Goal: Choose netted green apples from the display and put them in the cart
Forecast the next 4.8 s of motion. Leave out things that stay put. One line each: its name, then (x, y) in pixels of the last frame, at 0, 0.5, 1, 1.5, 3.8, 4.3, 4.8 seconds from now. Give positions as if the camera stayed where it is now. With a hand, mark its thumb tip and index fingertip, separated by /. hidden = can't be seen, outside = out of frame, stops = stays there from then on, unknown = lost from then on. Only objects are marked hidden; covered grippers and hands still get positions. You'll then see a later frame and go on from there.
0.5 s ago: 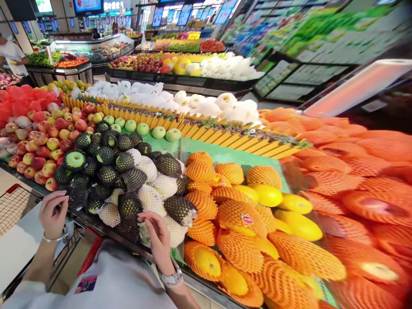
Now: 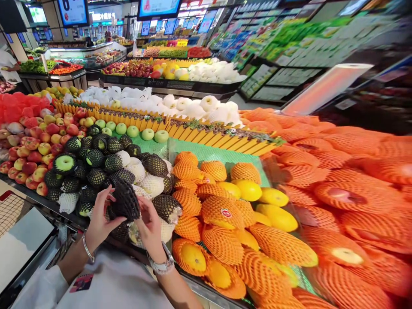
black foam net sleeve: (125, 200) (136, 208) (149, 216) (149, 220) hidden hidden (196, 228)
green apple: (162, 136) (162, 136) (162, 136) (162, 136) (164, 132) (175, 126) (186, 196)
left hand: (122, 214)/(110, 187) (129, 216)/(128, 215) (137, 216)/(142, 211) (144, 229)/(155, 205) (170, 138)/(168, 127) (180, 134)/(179, 119) (185, 177)/(190, 189)
right hand: (132, 212)/(133, 196) (144, 211)/(143, 213) (161, 220)/(154, 218) (157, 223)/(148, 227) unknown

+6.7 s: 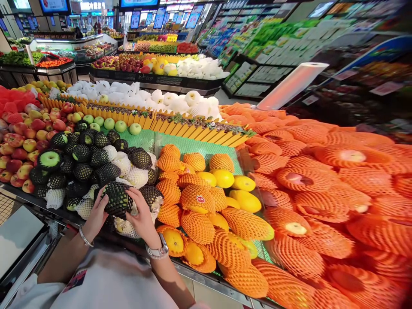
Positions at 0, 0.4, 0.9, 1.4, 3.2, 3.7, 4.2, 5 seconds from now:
black foam net sleeve: (117, 198) (118, 201) (117, 198) (119, 204) (127, 173) stops
green apple: (117, 198) (118, 201) (117, 198) (120, 202) (128, 171) stops
white foam net sleeve: hidden hidden hidden hidden hidden hidden (35, 227) (95, 201)
left hand: (108, 194)/(109, 185) (120, 203)/(114, 186) (102, 195)/(104, 185) unknown
right hand: (129, 213)/(124, 190) (127, 219)/(122, 191) (115, 218)/(138, 188) (105, 218)/(145, 192) (121, 183)/(137, 168) (128, 189)/(138, 177) (155, 200)/(156, 198) (105, 207)/(97, 205)

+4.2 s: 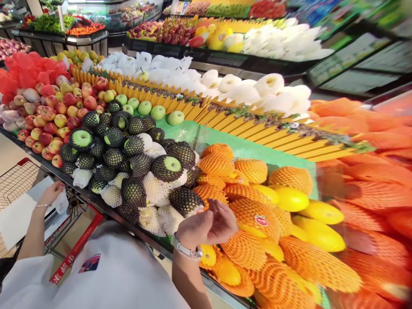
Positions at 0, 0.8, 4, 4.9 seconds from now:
green apple: (176, 118) (176, 118) (181, 211) (167, 218)
white foam net sleeve: (61, 201) (128, 193) (193, 229) (169, 220)
left hand: (68, 185)/(66, 187) (116, 195)/(115, 189) (198, 245)/(198, 202) (161, 216)/(158, 187)
right hand: (209, 210)/(213, 208) (140, 202)/(131, 198) (164, 225)/(193, 207) (179, 235)/(174, 216)

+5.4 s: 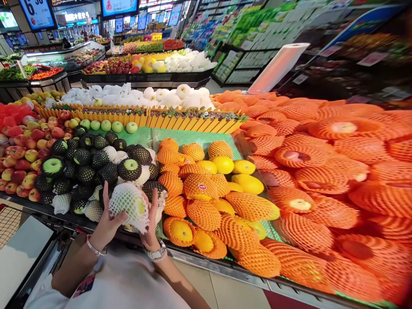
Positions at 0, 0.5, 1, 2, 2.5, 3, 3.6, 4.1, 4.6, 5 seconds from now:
green apple: (129, 206) (142, 207) (141, 198) (117, 138) (125, 147) stops
white foam net sleeve: (129, 207) (144, 207) (142, 198) (118, 138) (126, 148) stops
left hand: (126, 209)/(103, 183) (134, 219)/(112, 187) (123, 211)/(120, 192) (121, 149)/(112, 130) (126, 154)/(129, 139) (54, 236)/(53, 225) outside outside unknown

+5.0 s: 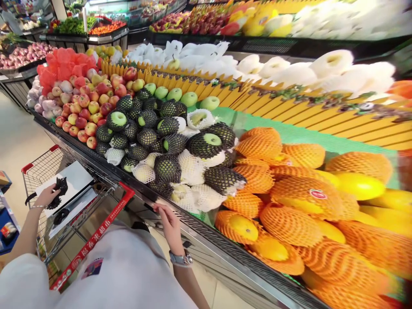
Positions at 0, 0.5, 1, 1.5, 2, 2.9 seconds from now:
black foam net sleeve: (60, 186) (134, 193) (174, 196) (183, 196) (188, 190) (207, 186)
black foam net sleeve: (53, 201) (117, 224) (133, 158) (167, 147) (171, 148) (173, 149)
left hand: (61, 189)/(60, 190) (129, 196)/(126, 208) (125, 158)/(125, 152) (153, 155)/(157, 150) (159, 162)/(161, 156) (190, 181)/(180, 183)
right hand: (159, 208)/(153, 205) (136, 209)/(144, 185) (176, 202)/(173, 192) (188, 204)/(191, 191) (198, 192)/(196, 188) (229, 190)/(219, 204)

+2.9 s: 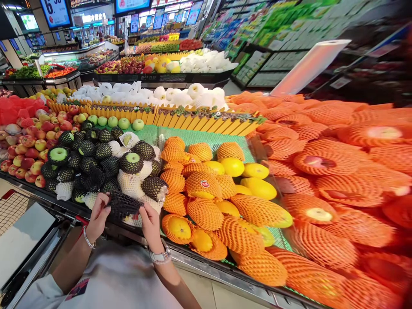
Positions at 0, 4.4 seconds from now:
green apple: (138, 124) (106, 196)
black foam net sleeve: (124, 204) (102, 191)
left hand: (109, 205)/(105, 208) (94, 192)/(96, 185)
right hand: (138, 204)/(137, 218) (115, 199)/(111, 198)

